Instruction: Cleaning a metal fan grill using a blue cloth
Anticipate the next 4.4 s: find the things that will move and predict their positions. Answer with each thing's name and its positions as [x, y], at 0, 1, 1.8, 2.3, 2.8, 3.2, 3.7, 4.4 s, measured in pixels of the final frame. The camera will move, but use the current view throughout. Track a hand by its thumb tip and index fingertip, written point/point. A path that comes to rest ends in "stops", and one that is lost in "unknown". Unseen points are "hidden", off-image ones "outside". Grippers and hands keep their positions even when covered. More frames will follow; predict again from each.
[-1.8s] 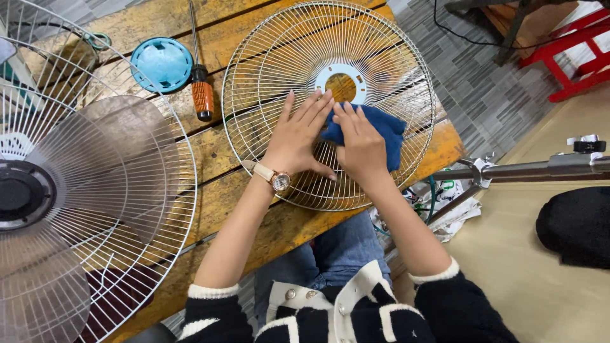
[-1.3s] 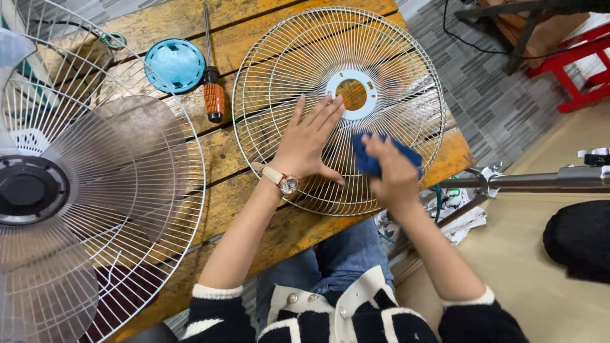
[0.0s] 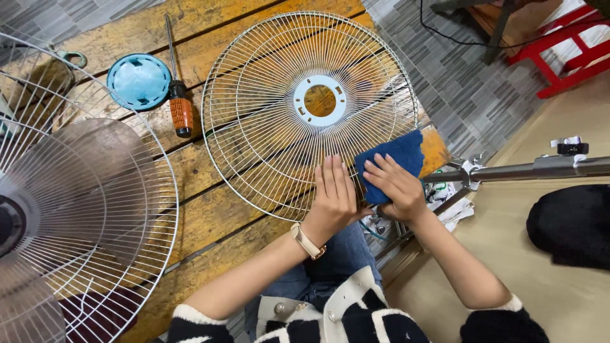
blue cloth: [391, 164] [376, 135] [380, 143] [389, 162] [376, 143] [387, 166] [367, 163] [349, 147]
left hand: [377, 211]/[343, 166] [375, 204]/[342, 169] [348, 190]/[345, 170] [345, 191]/[345, 167] [361, 204]/[342, 169] [361, 219]/[344, 189] [369, 218]/[347, 200] [352, 216]/[345, 199]
right hand: [383, 186]/[359, 173] [360, 154]/[339, 143] [364, 164]/[349, 157] [379, 183]/[359, 174] [361, 158]/[340, 149] [377, 186]/[358, 176] [351, 188]/[330, 181] [325, 165]/[318, 155]

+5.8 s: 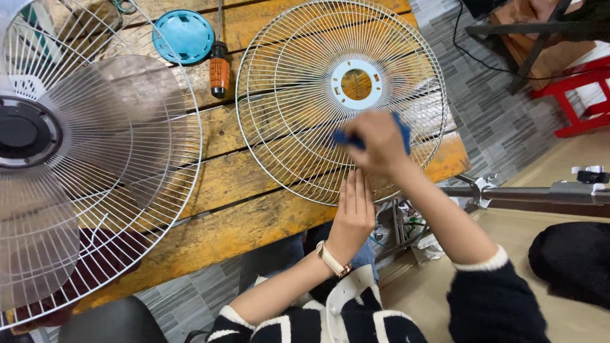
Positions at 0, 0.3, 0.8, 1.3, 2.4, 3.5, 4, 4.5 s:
blue cloth: [377, 134] [365, 145] [380, 117] [356, 140] [359, 137] [384, 127] [392, 126] [390, 154]
right hand: [344, 146]/[348, 136] [330, 159]/[335, 154] [340, 124]/[346, 122] [322, 150]/[326, 151] [320, 146]/[322, 138] [350, 128]/[357, 119] [354, 125]/[361, 116] [363, 158]/[370, 150]

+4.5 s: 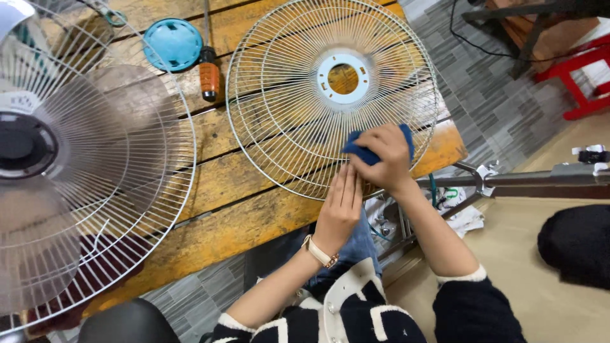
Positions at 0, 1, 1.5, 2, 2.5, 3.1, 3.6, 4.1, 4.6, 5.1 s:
blue cloth: [378, 146] [434, 177] [407, 234] [405, 227] [404, 223] stops
white wire fan grill with open hub: [333, 95] [330, 105] [308, 131] stops
left hand: [357, 191]/[359, 174] [308, 194]/[283, 166] [259, 189]/[234, 164] [299, 197]/[284, 170] [313, 201]/[298, 172] stops
right hand: [353, 151]/[359, 143] [417, 161]/[423, 134] [385, 224]/[381, 200] [386, 214]/[383, 195] stops

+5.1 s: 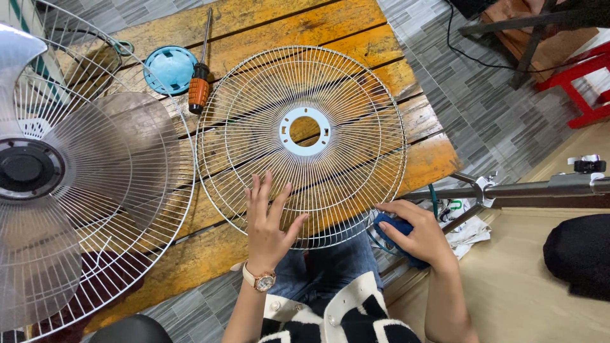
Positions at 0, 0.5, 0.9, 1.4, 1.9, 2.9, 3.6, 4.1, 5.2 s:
blue cloth: [396, 232] [415, 234] [418, 231] [405, 138] [356, 102] [373, 135] [368, 127] stops
left hand: [308, 214]/[292, 185] [307, 214]/[291, 185] [307, 214]/[291, 184] [341, 219]/[330, 187] stops
right hand: [379, 223]/[376, 208] [404, 217]/[398, 207] [410, 210]/[403, 203] [385, 121]/[394, 110] [320, 112]/[322, 105] [342, 129]/[344, 130] [339, 114]/[347, 116] stops

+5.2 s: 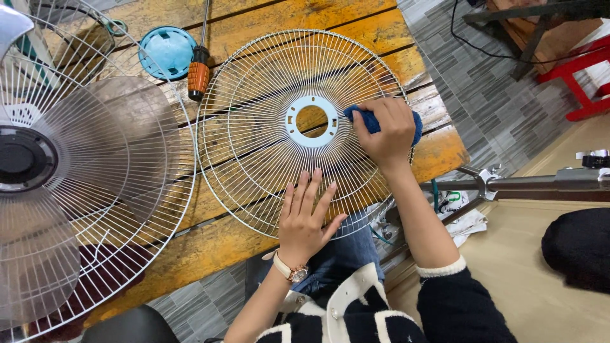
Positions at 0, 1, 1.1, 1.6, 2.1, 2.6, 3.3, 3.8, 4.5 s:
blue cloth: [383, 122] [384, 122] [384, 122] [384, 122] [392, 138] [388, 135] [382, 131] [393, 129] [295, 190]
left hand: [348, 214]/[336, 181] [348, 214]/[337, 181] [348, 214]/[337, 181] [348, 213]/[337, 181] [349, 214]/[337, 181] [349, 213]/[337, 181] [348, 214]/[336, 182] [320, 243]/[307, 216] [322, 254]/[301, 222]
right hand: [354, 109]/[360, 108] [354, 109]/[361, 110] [354, 109]/[361, 110] [353, 110]/[360, 111] [359, 133]/[363, 133] [357, 127]/[360, 126] [348, 127]/[354, 118] [379, 124]/[396, 111] [270, 201]/[270, 193]

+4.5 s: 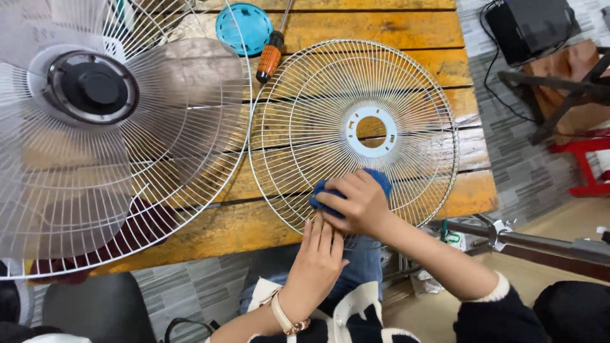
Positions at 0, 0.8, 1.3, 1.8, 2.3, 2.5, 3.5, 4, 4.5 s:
blue cloth: [349, 192] [340, 116] [351, 120] [354, 129] [353, 136] [358, 156] [509, 228] [435, 168] [416, 193]
white wire fan grill with open hub: [355, 142] [355, 144] [353, 145] [355, 145] [356, 145] [353, 145] [368, 141] [393, 133] [388, 127]
left hand: [348, 261]/[338, 225] [351, 256]/[340, 225] [355, 254]/[339, 225] [355, 254]/[340, 225] [356, 253]/[340, 224] [354, 253]/[339, 224] [327, 237]/[334, 196] [380, 238]/[371, 186] [378, 233]/[361, 180]
right hand: [321, 197]/[323, 189] [315, 117]/[319, 111] [333, 125]/[334, 116] [337, 131]/[336, 120] [334, 138]/[337, 131] [336, 170]/[341, 161] [529, 229]/[524, 207] [397, 183]/[407, 149] [391, 201]/[384, 174]

